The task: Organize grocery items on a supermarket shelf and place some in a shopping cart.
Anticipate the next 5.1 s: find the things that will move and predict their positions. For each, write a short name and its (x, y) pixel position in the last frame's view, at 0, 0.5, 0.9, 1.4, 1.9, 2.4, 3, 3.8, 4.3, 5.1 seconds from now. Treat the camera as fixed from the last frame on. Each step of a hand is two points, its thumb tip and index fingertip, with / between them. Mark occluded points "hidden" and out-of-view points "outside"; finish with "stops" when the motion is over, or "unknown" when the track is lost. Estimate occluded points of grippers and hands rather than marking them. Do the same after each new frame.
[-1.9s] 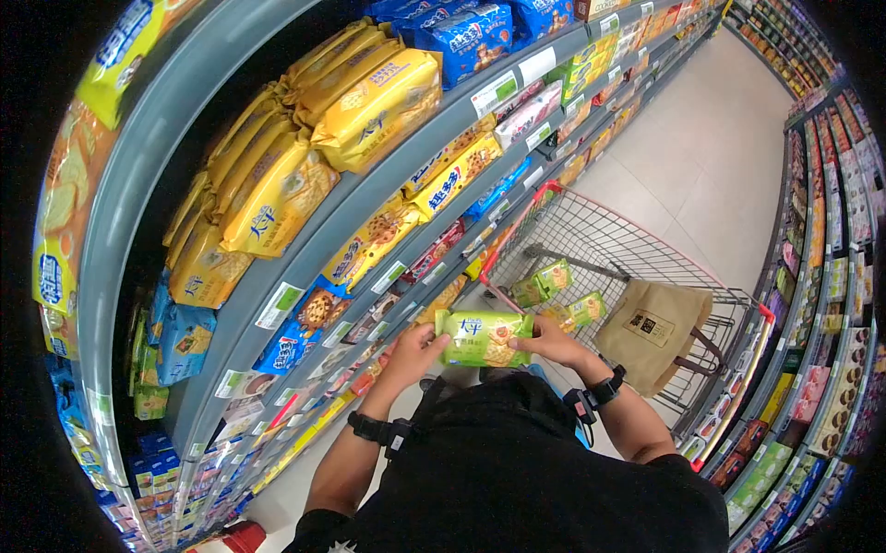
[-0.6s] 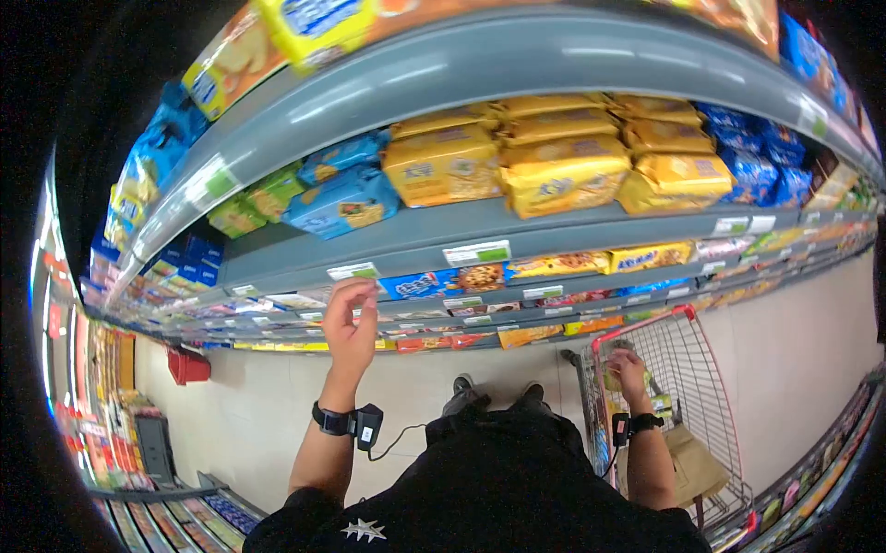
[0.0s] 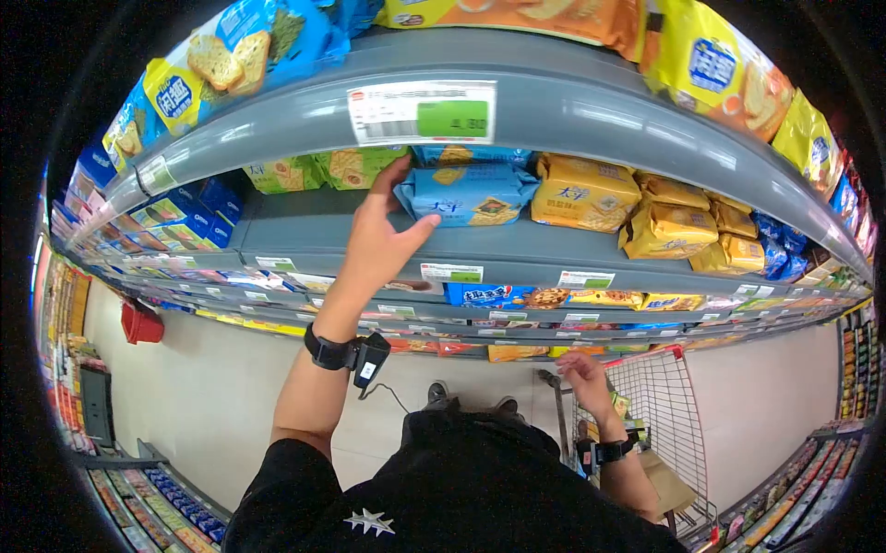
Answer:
green cracker pack: (623, 407) (630, 436) stops
blue cracker pack: (467, 195) (468, 208) (462, 402) (444, 395) (483, 396) (620, 418) (597, 459) (608, 472) stops
left hand: (432, 215)/(406, 157) (418, 232)/(400, 191) (381, 371)/(375, 363) (383, 386)/(379, 379) (459, 377)/(464, 355) (534, 425)/(544, 419) (584, 470)/(586, 471) (614, 513)/(602, 497) (611, 519)/(600, 503) (678, 490)/(674, 483)
right hand: (567, 371)/(563, 361) (514, 385)/(510, 377) (512, 393)/(494, 386) (464, 391)/(464, 362) (536, 401)/(522, 363) (640, 423)/(646, 419) (621, 458)/(627, 455) (594, 475)/(587, 485) (590, 474)/(590, 485) (612, 495)/(607, 500)

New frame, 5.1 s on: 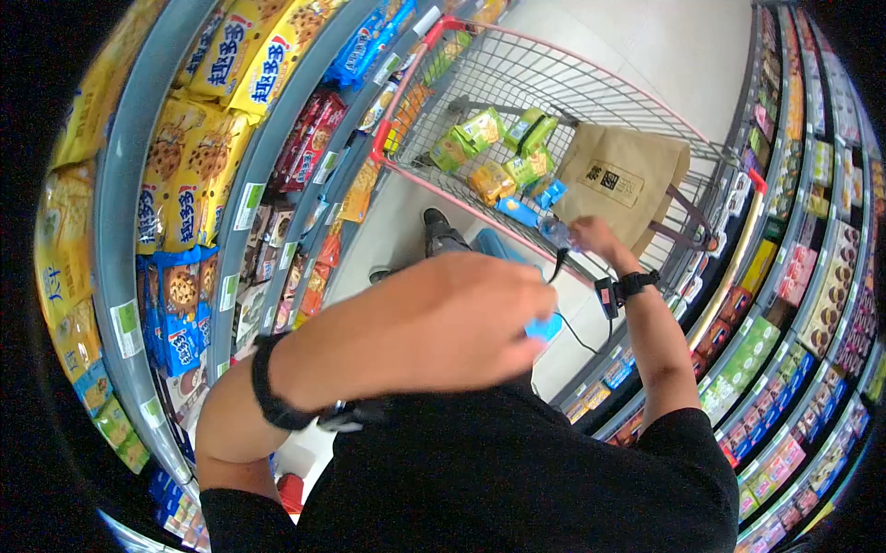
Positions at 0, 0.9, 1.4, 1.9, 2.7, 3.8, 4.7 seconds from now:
clear plastic water bottle: (539, 221) (537, 231) (538, 236) (240, 403) (260, 543) outside outside
blue bottle cap: hidden hidden hidden (270, 428) (245, 548) hidden hidden
left hand: (538, 346)/(519, 326) outside outside (275, 460)/(253, 435) (295, 511)/(267, 483) unknown
right hand: (567, 233)/(570, 240) (561, 236)/(558, 235) (560, 231)/(559, 223) (332, 352)/(320, 329) (265, 518)/(258, 523) (373, 292)/(372, 286) (335, 303)/(343, 299)

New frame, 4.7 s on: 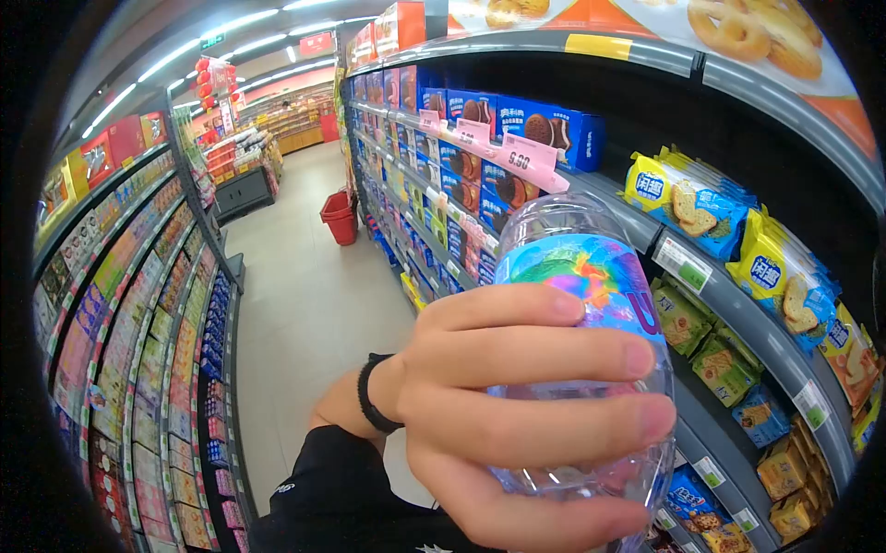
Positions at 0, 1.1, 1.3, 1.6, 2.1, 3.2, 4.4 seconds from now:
clear plastic water bottle: (581, 366) (573, 462) (562, 497) (553, 520) (555, 536) hidden outside
blue bottle cap: hidden hidden (598, 522) (585, 525) (591, 543) hidden hidden
left hand: (598, 486)/(620, 515) (570, 499)/(609, 449) (560, 517)/(585, 490) (546, 537)/(569, 519) outside/(576, 541) outside outside
right hand: (579, 552)/outside (583, 550)/outside (593, 528)/(594, 526) (580, 535)/(588, 522) (587, 548)/(594, 542) unknown

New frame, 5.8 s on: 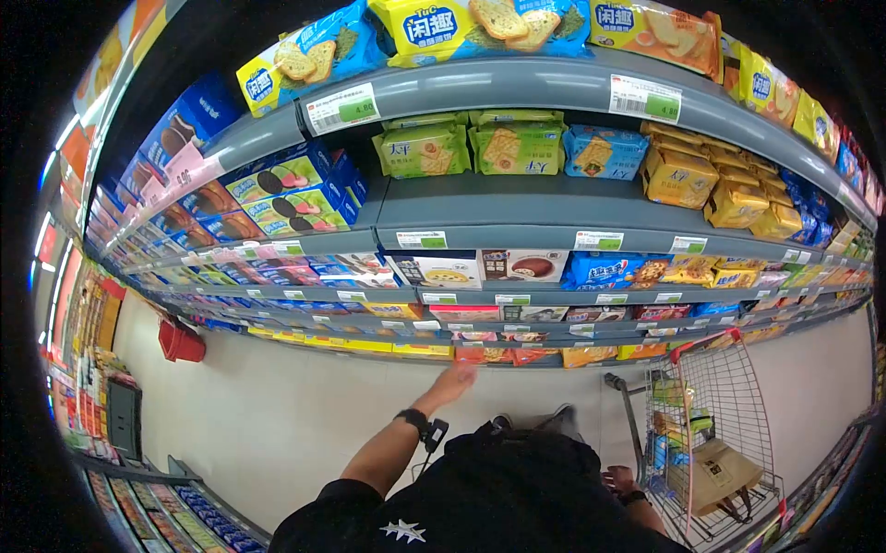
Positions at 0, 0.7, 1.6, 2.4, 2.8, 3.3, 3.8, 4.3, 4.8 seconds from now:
green cracker pack: (424, 153) (430, 150) (523, 359) (559, 364) (562, 367) (577, 373) (643, 375) (725, 384) (696, 392)
left hand: (473, 377)/(475, 374) (439, 155)/(439, 121) (534, 354)/(547, 317) (521, 372)/(526, 339) (522, 380)/(533, 368) (542, 379)/(555, 374) (640, 368)/(635, 352) (802, 352)/(797, 340) (869, 355)/(874, 341)
right hand: (612, 466)/(605, 468) (602, 481)/(602, 482) (615, 365)/(606, 350) (586, 372)/(591, 351) (596, 392)/(609, 340) (616, 402)/(627, 351) (679, 396)/(686, 375) (737, 398)/(737, 401) (702, 395)/(703, 399)

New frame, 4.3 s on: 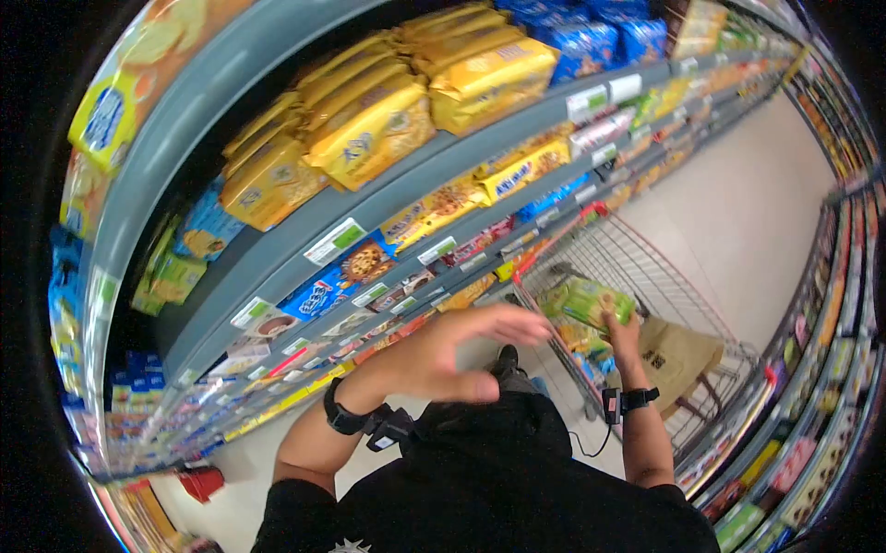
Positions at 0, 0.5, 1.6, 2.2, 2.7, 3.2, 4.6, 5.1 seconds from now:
green cracker pack: (595, 303) (578, 311) hidden hidden hidden hidden hidden hidden
blue cracker pack: (210, 224) (210, 224) (222, 215) (220, 309) (336, 368) (390, 373) (564, 364) (577, 339)
left hand: (493, 426)/(557, 336) outside (203, 247)/(187, 212) (198, 339)/(181, 328) (307, 400)/(291, 381) (355, 381)/(365, 328) (565, 327)/(572, 325) (570, 330)/(568, 310)
right hand: (612, 323)/(623, 319) (582, 317)/(588, 317) (564, 317)/(565, 314) (450, 373)/(446, 363) (334, 388)/(353, 346) (402, 369)/(415, 316) (598, 372)/(603, 328) (617, 352)/(607, 335)

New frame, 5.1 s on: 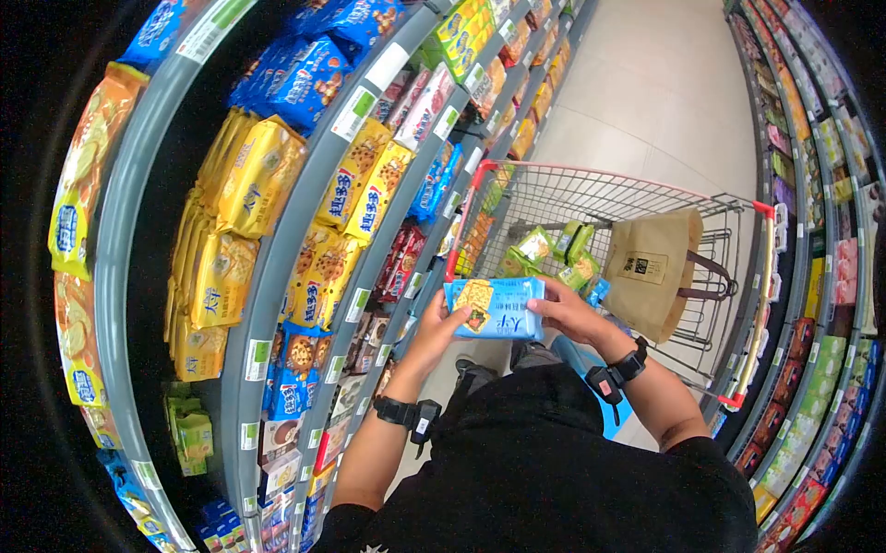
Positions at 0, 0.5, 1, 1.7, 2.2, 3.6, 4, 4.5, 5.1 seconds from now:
blue cracker pack: (494, 308) (598, 289) (588, 299) hidden hidden hidden hidden (567, 300) (567, 300)
green cracker pack: (194, 435) (194, 435) (194, 435) (194, 435) (194, 435) (221, 480) (263, 479) (294, 470) (341, 435)
left hand: (471, 310)/(467, 289) (466, 322)/(469, 314) (403, 358)/(408, 348) (255, 461)/(246, 451) (205, 481)/(188, 477) (218, 514)/(201, 496) (256, 510)/(240, 477) (270, 493)/(264, 466) (310, 452)/(305, 426)
right hand: (527, 303)/(517, 288) (596, 285)/(605, 281) (587, 305)/(593, 297) (326, 395)/(314, 388) (207, 461)/(184, 442) (216, 490)/(196, 484) (250, 505)/(223, 476) (290, 486)/(275, 453) (339, 437)/(335, 407)

